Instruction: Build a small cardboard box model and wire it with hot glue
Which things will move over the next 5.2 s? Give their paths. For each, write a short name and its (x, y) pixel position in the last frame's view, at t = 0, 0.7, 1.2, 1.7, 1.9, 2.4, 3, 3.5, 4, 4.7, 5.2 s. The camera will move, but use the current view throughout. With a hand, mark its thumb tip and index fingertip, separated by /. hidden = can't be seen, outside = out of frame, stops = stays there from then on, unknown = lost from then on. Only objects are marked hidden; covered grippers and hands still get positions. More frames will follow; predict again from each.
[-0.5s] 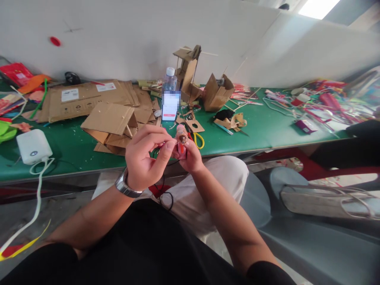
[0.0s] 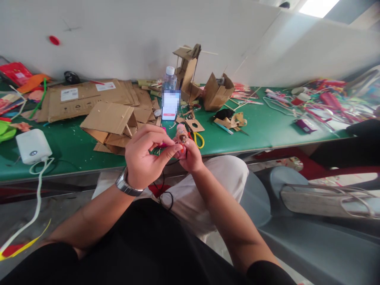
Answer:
pink hot glue gun: (182, 137) (182, 137) (182, 136) (182, 138) (182, 138) (182, 137) (182, 137) (186, 136) (192, 132) (176, 133) (175, 133)
left hand: (183, 149)/(173, 144) (174, 140)/(175, 141) (183, 148)/(172, 144) (175, 142)/(179, 139) (177, 143)/(177, 140) (181, 145)/(176, 144) (171, 139)/(175, 139) (159, 143)/(160, 153) (111, 173)/(116, 170) (70, 204)/(65, 217) (92, 193)/(90, 200)
right hand: (184, 139)/(176, 146) (183, 139)/(178, 147) (183, 139)/(178, 146) (183, 139)/(177, 146) (183, 139)/(177, 145) (184, 139)/(178, 145) (183, 139)/(178, 146) (187, 138)/(179, 145) (194, 132)/(185, 136) (175, 133)/(173, 138) (175, 134)/(173, 140)

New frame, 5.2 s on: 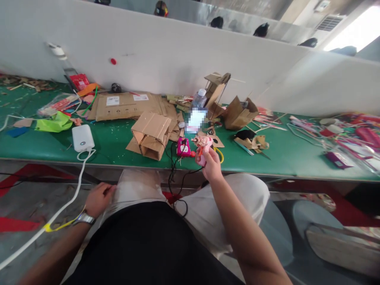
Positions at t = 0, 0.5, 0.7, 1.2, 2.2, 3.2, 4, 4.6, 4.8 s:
pink hot glue gun: (203, 146) (203, 147) (203, 146) (203, 146) (203, 147) (199, 149) (194, 153) stops
small cardboard box model: (151, 133) (151, 133) (151, 133) (151, 133) (151, 133) (157, 136) (161, 133) (166, 136) (168, 139)
left hand: (116, 187)/(112, 193) (167, 191)/(167, 193) (183, 191)/(184, 191) (186, 188)/(183, 189) (162, 175)/(165, 176) (153, 154)/(142, 152) (164, 147)/(160, 149) (168, 153)/(166, 153) (169, 155)/(167, 156)
right hand: (204, 147)/(199, 152) (203, 148)/(198, 154) (203, 147)/(198, 153) (203, 148)/(199, 153) (202, 165)/(200, 151) (197, 160)/(197, 162) (191, 161)/(190, 160) stops

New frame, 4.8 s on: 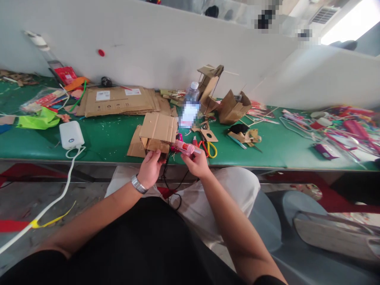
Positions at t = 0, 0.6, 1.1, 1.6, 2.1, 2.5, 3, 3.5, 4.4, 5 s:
left hand: (161, 149)/(160, 151) (162, 149)/(162, 151) (162, 156)/(159, 151) (163, 157)/(159, 151) (164, 157)/(160, 152) (164, 156)/(159, 152) (164, 156)/(161, 151) (164, 156)/(160, 150) (160, 146)/(163, 149) (160, 146)/(164, 150)
right hand: (182, 154)/(180, 153) (183, 154)/(185, 158) (183, 154)/(186, 158) (183, 154)/(184, 156) (183, 154)/(184, 156) (182, 154)/(182, 156) (182, 153)/(184, 157) (182, 154)/(180, 153) (180, 149)/(180, 143) (178, 147)/(179, 144)

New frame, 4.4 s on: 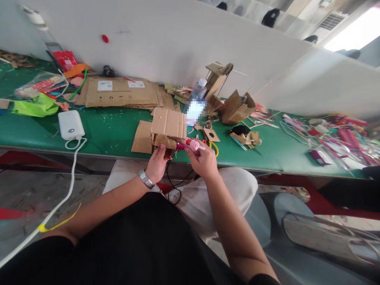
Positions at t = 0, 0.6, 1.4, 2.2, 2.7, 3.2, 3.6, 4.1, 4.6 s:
right hand: (186, 147)/(185, 141) (184, 145)/(184, 142) (184, 146)/(185, 147) (181, 145)/(186, 151) (180, 147)/(186, 158) (177, 149)/(181, 153) (176, 152)/(173, 142) (181, 151)/(183, 154) (185, 149)/(184, 149)

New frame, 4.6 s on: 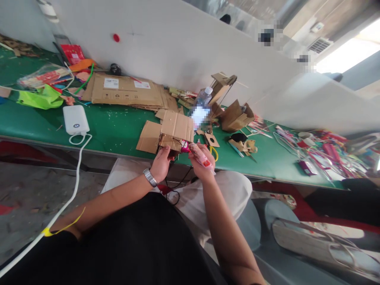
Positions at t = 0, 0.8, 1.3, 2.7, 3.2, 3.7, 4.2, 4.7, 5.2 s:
pink hot glue gun: (199, 154) (190, 153) (187, 154) hidden (203, 148) (193, 151) (184, 153) (186, 152) (185, 150)
right hand: (190, 152)/(189, 152) (183, 148)/(183, 145) (182, 152)/(184, 153) unknown

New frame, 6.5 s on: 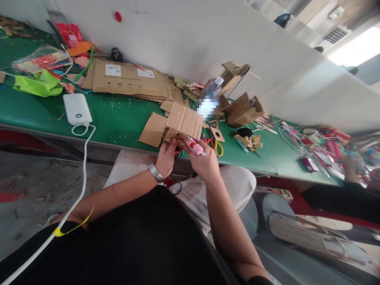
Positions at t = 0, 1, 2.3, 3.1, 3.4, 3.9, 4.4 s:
pink hot glue gun: (194, 146) (194, 146) (197, 147) (201, 148) stops

